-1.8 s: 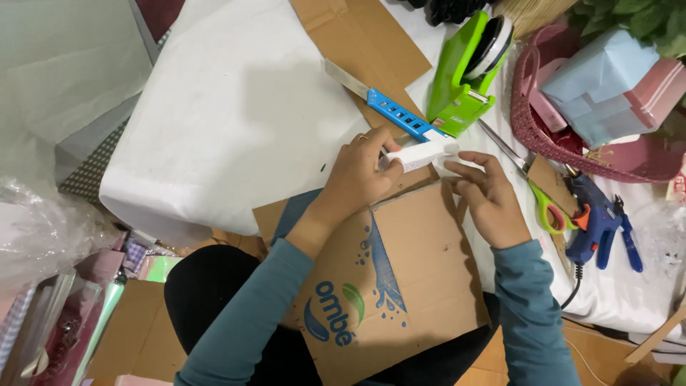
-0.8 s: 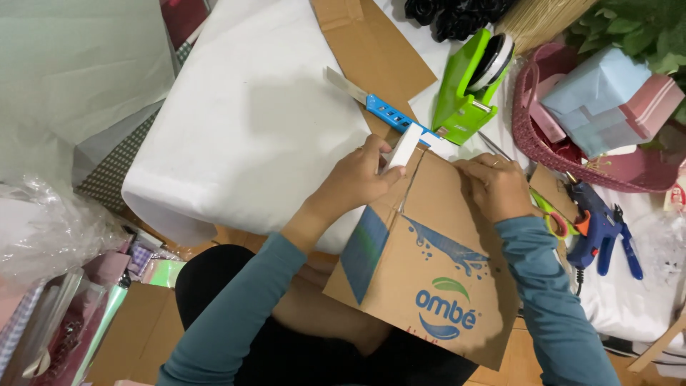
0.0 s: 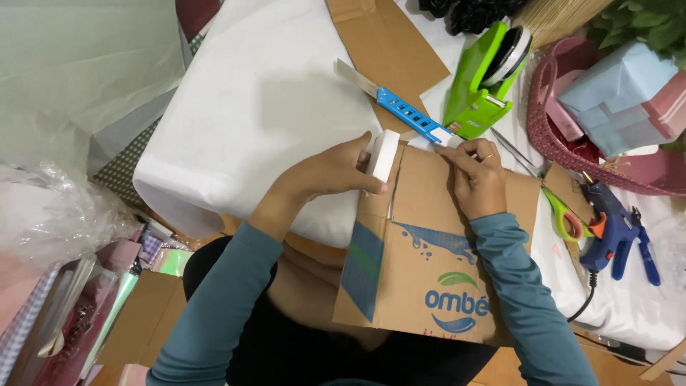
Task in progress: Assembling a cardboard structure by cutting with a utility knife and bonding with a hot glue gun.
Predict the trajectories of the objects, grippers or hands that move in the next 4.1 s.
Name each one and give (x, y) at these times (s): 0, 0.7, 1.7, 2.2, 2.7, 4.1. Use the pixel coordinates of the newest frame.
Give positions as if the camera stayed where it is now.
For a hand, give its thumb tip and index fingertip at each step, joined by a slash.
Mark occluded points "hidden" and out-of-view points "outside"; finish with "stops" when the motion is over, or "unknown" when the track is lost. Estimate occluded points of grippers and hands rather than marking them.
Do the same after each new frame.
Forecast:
cardboard sheet with ombé logo: (434, 244) (432, 243) (428, 237) (428, 236) (423, 236) (419, 236)
blue hot glue gun: (609, 222) (609, 222) (643, 234) (656, 239) (591, 233) (418, 228)
small brown cardboard scrap: (566, 191) (566, 191) (598, 199) (630, 185) (649, 232) (649, 232)
left hand: (384, 197)/(367, 144) (386, 197)/(382, 142) (392, 173)/(386, 155) (397, 172)/(387, 155) (395, 170)/(386, 151) (394, 174)/(381, 150)
right hand: (457, 151)/(438, 151) (467, 173)/(464, 155) (601, 266)/(624, 268) (652, 249)/(649, 226) (564, 261)/(562, 237) (431, 237)/(439, 241)

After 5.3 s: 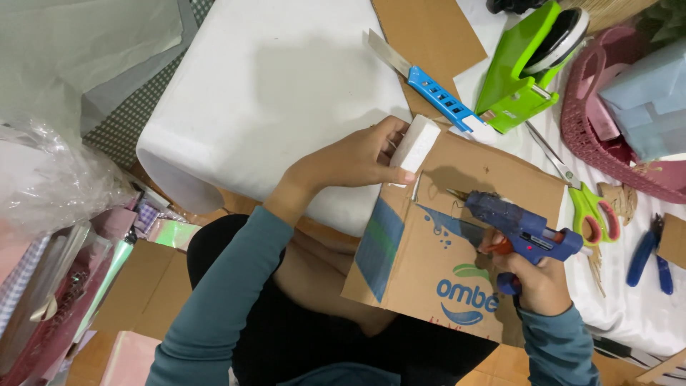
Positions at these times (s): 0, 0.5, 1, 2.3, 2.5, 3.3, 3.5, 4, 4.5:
white foam block: (415, 148) (413, 163) (405, 178) (404, 179) (406, 180) (410, 177) (408, 176) (403, 174) (403, 174)
blue hot glue gun: (522, 228) (541, 235) (552, 240) (482, 170) (479, 169) (566, 198) (596, 227) (453, 258) (475, 250)
left hand: (416, 180)/(418, 137) (408, 199)/(413, 144) (400, 207)/(407, 153) (397, 207)/(409, 153) (401, 209)/(412, 151) (419, 195)/(433, 152) (417, 196)/(433, 154) stops
right hand: (496, 257)/(496, 245) (517, 274)/(513, 254) (528, 275)/(525, 259) (448, 199)/(455, 193) (446, 200)/(453, 193) (514, 228)/(518, 204) (545, 256)/(552, 237) (447, 272)/(451, 269) (466, 267)/(470, 249)

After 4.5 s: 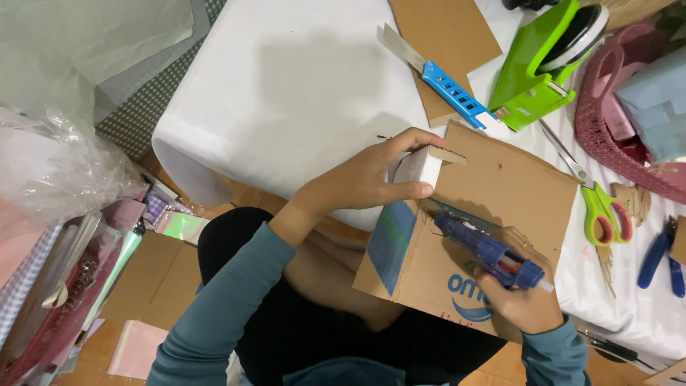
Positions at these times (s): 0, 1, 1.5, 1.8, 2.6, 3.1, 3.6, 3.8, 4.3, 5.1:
white foam block: (419, 170) (420, 168) (417, 176) (417, 182) (420, 170) (419, 170) (421, 170) (420, 170) (416, 150) (410, 141)
cardboard sheet with ombé logo: (467, 228) (472, 225) (466, 224) (467, 225) (467, 228) (472, 229) (465, 233) (463, 233) (485, 196) (484, 184)
blue hot glue gun: (488, 249) (486, 250) (479, 251) (477, 256) (560, 228) (585, 177) (594, 172) (625, 180) (684, 152) (547, 229)
left hand: (429, 190)/(444, 149) (432, 187)/(444, 148) (431, 196)/(444, 156) (430, 204)/(445, 162) (431, 188)/(444, 148) (432, 187)/(444, 147) (435, 187)/(447, 148) (432, 188)/(447, 148) (423, 168)/(443, 123) (416, 129)/(436, 118)
right hand: (477, 265)/(482, 247) (480, 267)/(480, 249) (477, 267)/(475, 257) (475, 270)/(477, 262) (534, 248)/(533, 235) (562, 198)/(560, 191) (564, 190)/(573, 185) (585, 196)/(591, 192) (631, 166)/(645, 167) (518, 241)/(531, 234)

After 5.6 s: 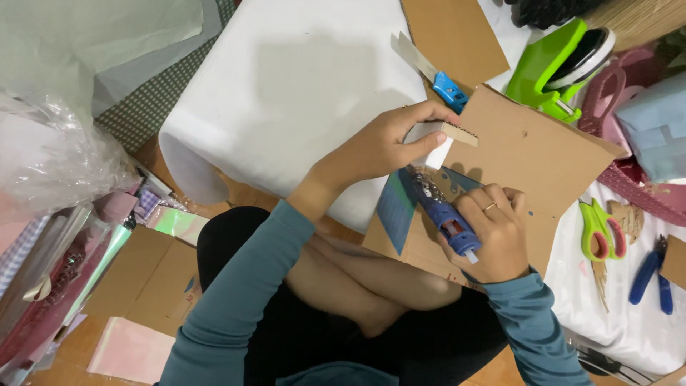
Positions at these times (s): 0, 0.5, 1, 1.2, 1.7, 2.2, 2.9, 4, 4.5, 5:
white foam block: (430, 147) (431, 148) (431, 149) (431, 150) (431, 149) (417, 173) (400, 179) (397, 181) (397, 184) hidden
cardboard sheet with ombé logo: (488, 193) (488, 192) (486, 192) (488, 196) (488, 199) (485, 204) (490, 214) stops
blue hot glue gun: (443, 212) (441, 210) (457, 221) (463, 224) (471, 231) (561, 258) (620, 270) (546, 225) stops
left hand: (444, 139)/(459, 121) (445, 140)/(461, 124) (444, 142)/(460, 126) (443, 143)/(459, 127) (444, 137)/(461, 133) (425, 165)/(446, 161) (407, 175)/(420, 178) (402, 181)/(412, 188) (396, 183)/(430, 173) (409, 197)/(420, 185)
right hand: (434, 225)/(456, 215) (442, 218)/(455, 214) (456, 229)/(473, 228) (457, 236)/(482, 236) (467, 240)/(493, 247) (535, 268)/(544, 262) (573, 278)/(577, 280) (536, 250)/(531, 240) stops

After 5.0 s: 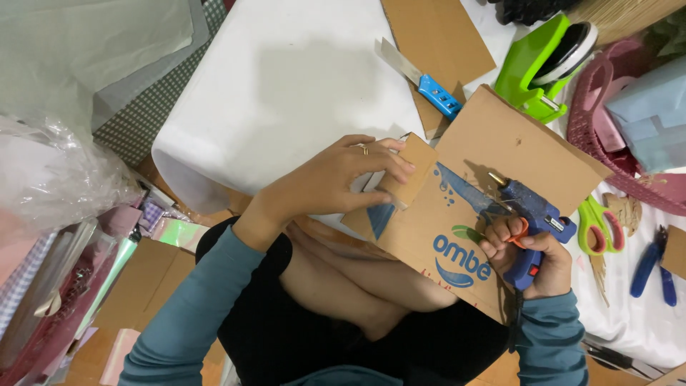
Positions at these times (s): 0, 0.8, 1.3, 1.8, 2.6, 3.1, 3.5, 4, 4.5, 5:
cardboard sheet with ombé logo: (475, 208) (473, 213) (469, 208) (460, 203) (452, 201) (453, 201) (454, 200) (468, 200) (480, 201) (471, 201)
blue hot glue gun: (536, 218) (541, 222) (437, 260) (399, 243) (418, 250) (425, 250) (429, 250) (646, 249) (642, 244) (630, 235)
left hand: (392, 198)/(402, 186) (388, 185)/(409, 180) (393, 165)/(421, 147) (391, 166)/(416, 155) (390, 165)/(414, 162) (390, 164)/(414, 156) (390, 163)/(414, 159) (382, 164)/(403, 168) (397, 162)/(412, 161) (394, 162)/(409, 160)
right hand: (526, 245)/(520, 236) (526, 252)/(521, 240) (435, 277)/(434, 269) (401, 259)/(415, 253) (417, 267)/(434, 274) (417, 264)/(436, 267) (423, 267)/(440, 268) (609, 252)/(644, 252) (638, 253)/(646, 249) (634, 220)/(661, 207)

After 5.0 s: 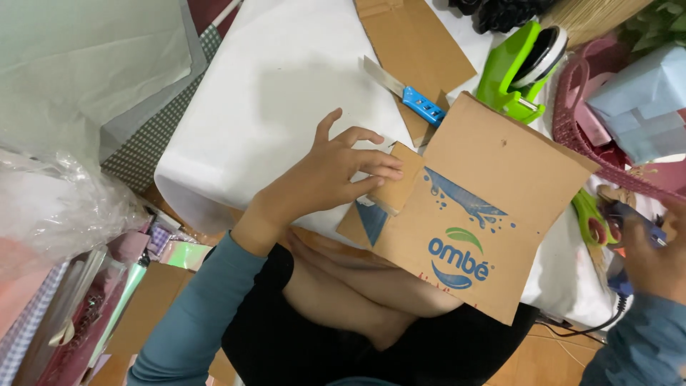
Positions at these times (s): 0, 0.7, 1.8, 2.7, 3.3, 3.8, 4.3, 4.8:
white foam block: (367, 197) (362, 174) (361, 183) (357, 189) (356, 195) stops
cardboard sheet with ombé logo: (464, 209) (468, 197) (470, 197) (485, 206) (486, 212) (488, 212) (491, 216) (501, 174)
left hand: (386, 177)/(402, 173) (372, 180)/(385, 133) (368, 215)/(372, 135) (360, 221)/(375, 156) (359, 218)/(374, 164) (358, 224)/(370, 161) (372, 224)/(370, 166) (371, 227)/(369, 168)
right hand: (635, 215)/(660, 201) (560, 163)/(597, 157) (598, 192)/(618, 191) (614, 221)/(630, 228) (620, 230)/(628, 236) (613, 237)/(625, 245) (618, 236)/(626, 247) (613, 144)/(676, 135)

